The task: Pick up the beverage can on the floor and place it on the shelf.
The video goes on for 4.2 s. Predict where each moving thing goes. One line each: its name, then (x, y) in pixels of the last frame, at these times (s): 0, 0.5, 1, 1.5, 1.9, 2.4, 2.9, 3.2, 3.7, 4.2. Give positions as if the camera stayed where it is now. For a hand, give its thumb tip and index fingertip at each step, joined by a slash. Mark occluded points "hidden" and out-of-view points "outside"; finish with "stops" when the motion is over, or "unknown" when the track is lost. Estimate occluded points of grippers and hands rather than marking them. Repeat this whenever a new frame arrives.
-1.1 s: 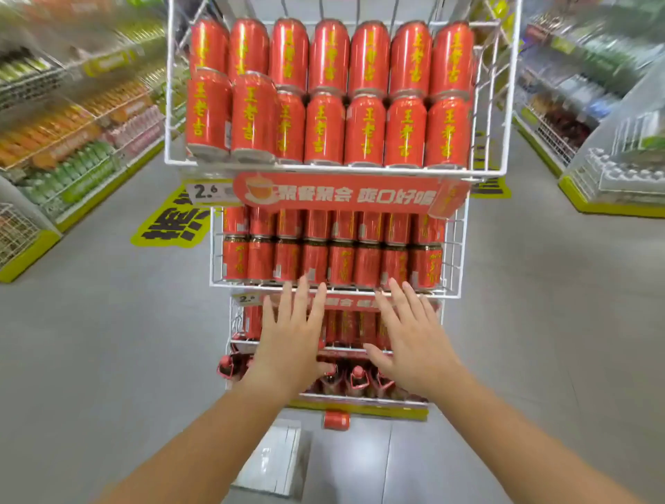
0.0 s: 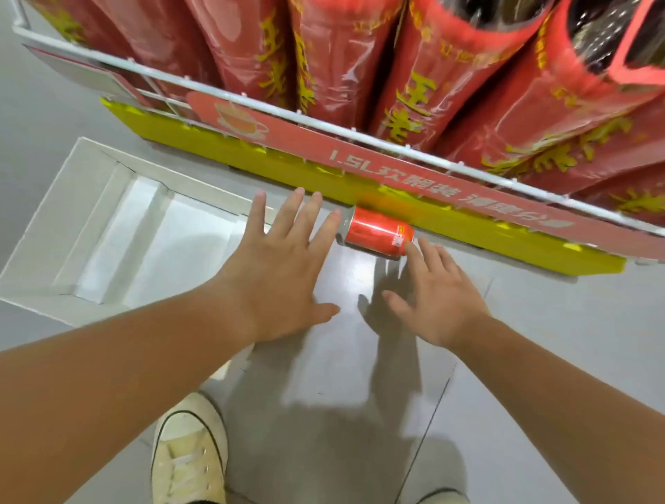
red beverage can with yellow characters: (376, 233) (365, 232) (409, 269) hidden hidden hidden hidden hidden hidden hidden
left hand: (344, 298)/(336, 203) (336, 284)/(329, 197) (358, 304)/(314, 134) unknown
right hand: (385, 288)/(408, 236) (372, 260)/(383, 224) (412, 297)/(433, 218) unknown

